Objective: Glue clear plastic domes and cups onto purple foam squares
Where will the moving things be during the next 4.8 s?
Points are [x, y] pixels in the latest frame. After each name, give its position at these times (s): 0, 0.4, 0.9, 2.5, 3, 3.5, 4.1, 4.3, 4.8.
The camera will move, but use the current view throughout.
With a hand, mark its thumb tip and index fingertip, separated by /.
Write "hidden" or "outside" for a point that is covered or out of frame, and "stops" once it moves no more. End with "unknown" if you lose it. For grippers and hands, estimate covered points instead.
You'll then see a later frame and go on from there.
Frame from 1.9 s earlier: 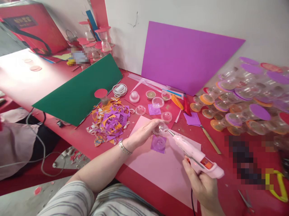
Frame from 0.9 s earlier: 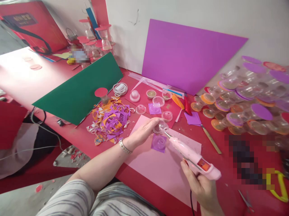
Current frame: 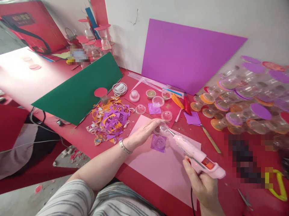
pink hot glue gun: [196, 156] [197, 155] [201, 150] hidden [211, 164] stops
clear plastic dome piece: [162, 127] [161, 127] [161, 129] [165, 133] [169, 144] stops
left hand: [160, 120]/[168, 122] [161, 119]/[169, 123] [159, 120]/[168, 123] [167, 140]/[174, 122] [169, 152]/[175, 126] [170, 152]/[172, 125] [169, 148]/[173, 123] stops
right hand: [183, 162]/[181, 158] [183, 162]/[181, 162] [192, 158]/[188, 156] unknown

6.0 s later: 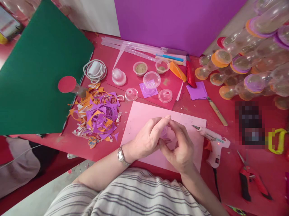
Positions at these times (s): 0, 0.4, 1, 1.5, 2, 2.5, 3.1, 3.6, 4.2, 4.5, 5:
clear cup on purple foam square: [164, 134] [164, 134] [164, 134] [164, 134] [164, 134] [164, 133] [164, 133] [164, 135] [159, 136] [160, 135] [159, 130]
left hand: [169, 138]/[171, 115] [168, 137]/[170, 116] [168, 137]/[171, 116] [168, 137]/[170, 116] [167, 137]/[172, 115] [165, 134]/[172, 114] [164, 134]/[171, 113] [164, 135]/[171, 115] [156, 136]/[165, 113] [161, 139]/[166, 115] [160, 133]/[165, 115]
right hand: [160, 137]/[168, 119] [161, 137]/[166, 119] [160, 136]/[166, 119] [160, 136]/[166, 120] [160, 136]/[166, 120] [161, 136]/[165, 120] [160, 136]/[165, 120] [160, 137]/[166, 120] [161, 137]/[165, 120] [165, 141]/[176, 118] [159, 136]/[167, 118]

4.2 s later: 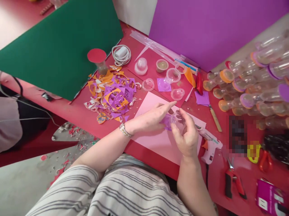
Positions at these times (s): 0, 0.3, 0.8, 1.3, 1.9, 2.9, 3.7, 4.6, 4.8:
left hand: [164, 124]/[180, 102] [169, 127]/[180, 105] [168, 123]/[178, 106] [167, 122]/[174, 112] [166, 122]/[174, 112] [167, 121]/[173, 112] [165, 123]/[174, 109] [165, 122]/[176, 108] [167, 124]/[177, 105]
right hand: [171, 124]/[178, 109] [175, 126]/[189, 109] [170, 122]/[181, 107] [171, 121]/[181, 107] [170, 120]/[180, 107] [171, 121]/[181, 106] [170, 122]/[187, 106] [168, 122]/[181, 107] [168, 125]/[187, 106]

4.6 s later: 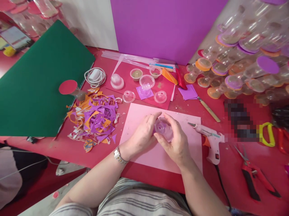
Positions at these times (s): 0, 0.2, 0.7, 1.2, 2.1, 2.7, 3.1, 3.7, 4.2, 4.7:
left hand: [156, 131]/[161, 115] [158, 134]/[160, 111] [159, 137]/[163, 113] [156, 136]/[163, 114] [156, 135]/[164, 116] [161, 137]/[164, 114] [160, 135]/[164, 114] [157, 132]/[162, 111] [161, 134]/[162, 109] [162, 134]/[161, 109]
right hand: [154, 134]/[163, 114] [154, 137]/[168, 111] [156, 135]/[160, 119] [155, 134]/[158, 119] [154, 134]/[158, 119] [155, 143]/[166, 114] [155, 136]/[157, 122] [155, 136]/[157, 123] [185, 143]/[199, 124] [280, 141]/[272, 135]

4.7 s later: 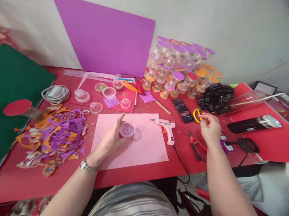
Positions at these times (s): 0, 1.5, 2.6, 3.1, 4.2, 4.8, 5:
right hand: [201, 120]/[198, 117] [188, 107]/[184, 104] [122, 137]/[123, 121] [120, 141]/[126, 118] [120, 139]/[121, 123] [121, 137]/[122, 125] [121, 137]/[122, 125]

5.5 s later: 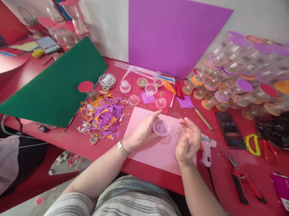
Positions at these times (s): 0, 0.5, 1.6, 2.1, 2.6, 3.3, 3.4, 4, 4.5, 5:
pink hot glue gun: [206, 145] [206, 145] [206, 145] [206, 145] [206, 145] [206, 145] [206, 145] [203, 138] [200, 141] [205, 139]
clear plastic dome piece: [161, 127] [161, 131] hidden [162, 123] [159, 119] [156, 117] [156, 119] [161, 129] [161, 132] [165, 136]
clear cup on purple foam square: [158, 128] [159, 129] hidden [159, 123] [156, 120] [154, 119] [154, 122] [161, 132] [160, 134] [163, 136]
right hand: [181, 137]/[184, 119] [181, 131]/[178, 121] [165, 131]/[169, 123] [164, 129]/[168, 123] [162, 133]/[165, 126] unknown

